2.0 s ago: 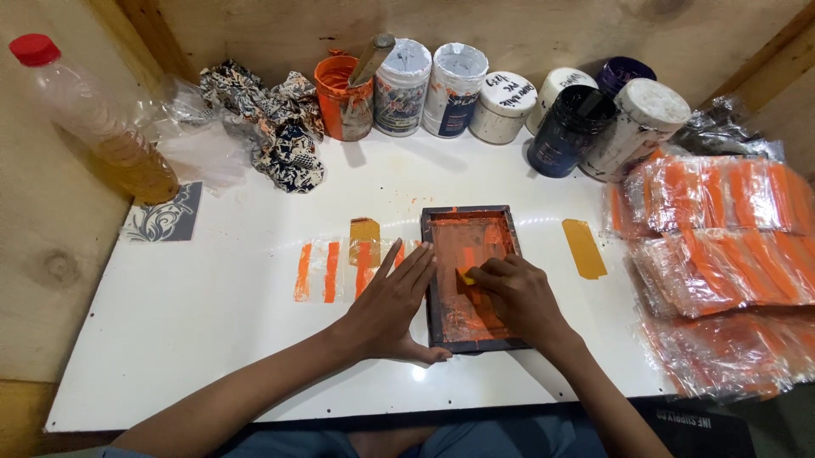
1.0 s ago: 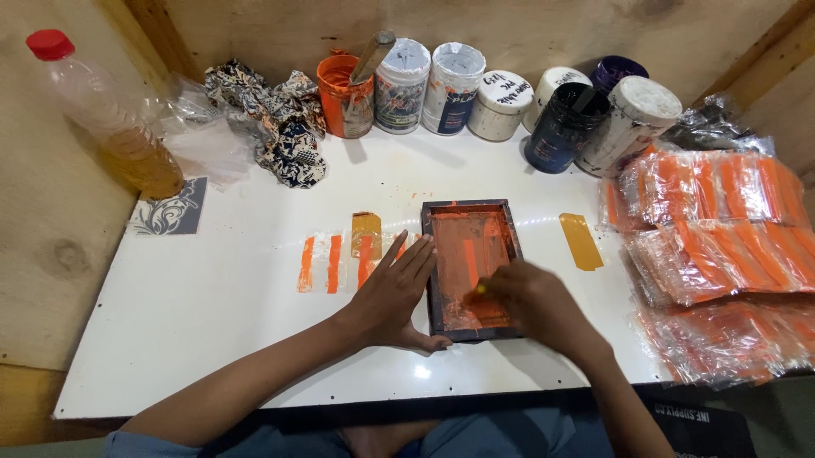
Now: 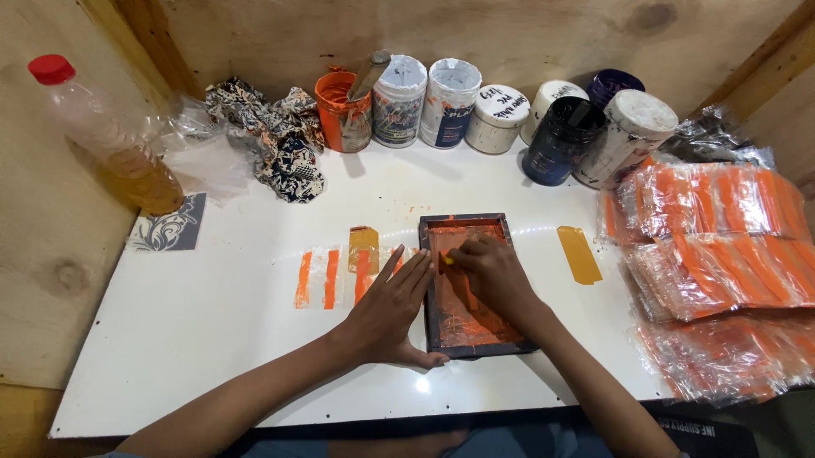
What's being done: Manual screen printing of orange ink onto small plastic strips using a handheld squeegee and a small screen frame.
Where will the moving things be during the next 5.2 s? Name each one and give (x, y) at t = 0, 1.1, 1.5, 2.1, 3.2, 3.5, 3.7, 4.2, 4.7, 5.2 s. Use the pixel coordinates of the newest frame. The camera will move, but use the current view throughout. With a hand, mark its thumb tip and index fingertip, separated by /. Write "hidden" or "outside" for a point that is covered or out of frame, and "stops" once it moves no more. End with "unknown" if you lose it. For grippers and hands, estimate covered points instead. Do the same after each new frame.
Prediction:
small yellow squeegee: (448, 258) (479, 260) (491, 236) (492, 240) (494, 238) (496, 236) (497, 234) (504, 231) (519, 226) (501, 249)
dark screen printing frame with orange ink: (474, 284) (474, 284) (474, 284) (474, 284) (476, 283) (481, 278) (484, 273) (499, 265) (505, 266) (478, 295)
left hand: (448, 362)/(436, 273) (443, 357)/(437, 259) (325, 204)/(331, 223) (320, 226)/(314, 247) (306, 267)/(309, 238) (308, 270)/(310, 240) (309, 274)/(312, 241) (309, 273)/(312, 242) (297, 263)/(294, 241) (291, 253)/(278, 241)
right hand: (460, 259)/(451, 262) (503, 264)/(482, 253) (508, 236)/(493, 230) (513, 243)/(494, 233) (512, 263)/(493, 222) (514, 261)/(494, 220) (513, 260)/(495, 220) (520, 258)/(504, 218) (531, 254)/(518, 210) (517, 276)/(502, 234)

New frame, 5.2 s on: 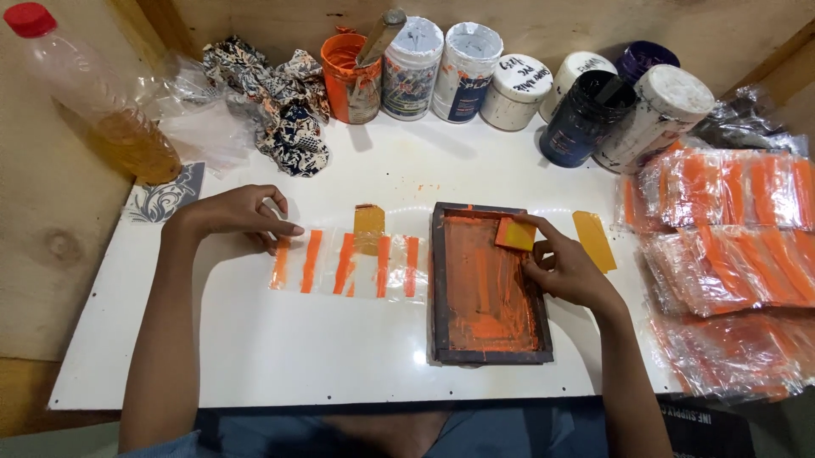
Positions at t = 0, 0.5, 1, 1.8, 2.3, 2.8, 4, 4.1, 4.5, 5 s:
small yellow squeegee: (516, 234) (527, 225) (517, 211) (498, 224) (493, 225) (491, 223) (482, 217) (480, 216) (476, 206) (475, 216)
dark screen printing frame with orange ink: (490, 282) (493, 267) (479, 251) (470, 272) stops
clear plastic strip with orange stripes: (364, 265) (361, 258) (358, 261) (342, 263) (330, 267) stops
left hand: (294, 231)/(281, 217) (298, 227)/(290, 225) (290, 221)/(280, 231) (267, 219)/(255, 236) (280, 201)/(277, 197) (422, 255)/(425, 214) (431, 266)/(421, 215) (430, 266)/(420, 216) (434, 270)/(422, 218) (436, 273)/(422, 221)
right hand: (531, 264)/(517, 218) (538, 255)/(528, 209) (526, 241)/(522, 195) (515, 253)/(502, 208) (510, 250)/(497, 206) (489, 240)/(508, 211) (481, 236)/(498, 204) (478, 230)/(495, 204) (480, 203)/(486, 194) (476, 214)/(482, 210)

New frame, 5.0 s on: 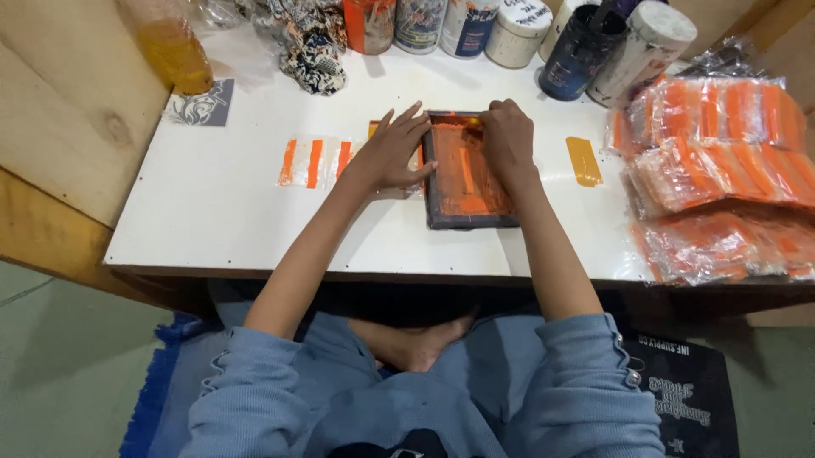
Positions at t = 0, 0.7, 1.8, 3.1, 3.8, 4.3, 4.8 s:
small yellow squeegee: (476, 129) (464, 136) (471, 191) (463, 184) (500, 114) stops
clear plastic strip with orange stripes: (341, 163) (341, 163) (341, 163) (341, 163) (341, 163) (341, 163) (357, 154)
left hand: (438, 166)/(428, 124) (437, 166)/(430, 122) (438, 166)/(430, 123) (436, 167)/(429, 122) (334, 101)/(331, 100) (305, 113)/(301, 130) (290, 147)/(290, 146)
right hand: (477, 128)/(483, 123) (471, 139)/(471, 133) (490, 185)/(478, 181) (484, 181)/(469, 181) (518, 110)/(499, 102) (524, 126)/(502, 101) (509, 131)/(510, 100)

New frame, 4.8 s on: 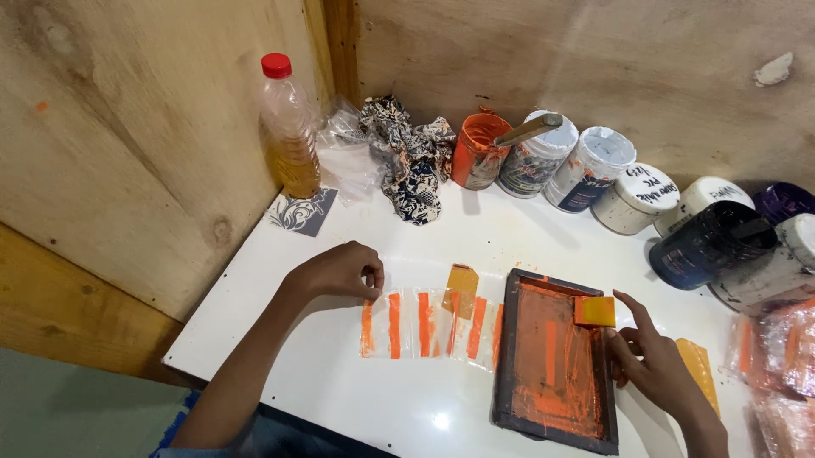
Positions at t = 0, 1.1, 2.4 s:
small yellow squeegee: (595, 310) (594, 318) (577, 268)
dark screen printing frame with orange ink: (556, 359) (565, 369) (552, 313)
clear plastic strip with orange stripes: (436, 326) (434, 339) (423, 366)
left hand: (370, 297)/(369, 295) (370, 300)/(379, 273) (353, 346)/(371, 343)
right hand: (610, 334)/(615, 294) (601, 353)/(604, 304) (578, 304)/(579, 257)

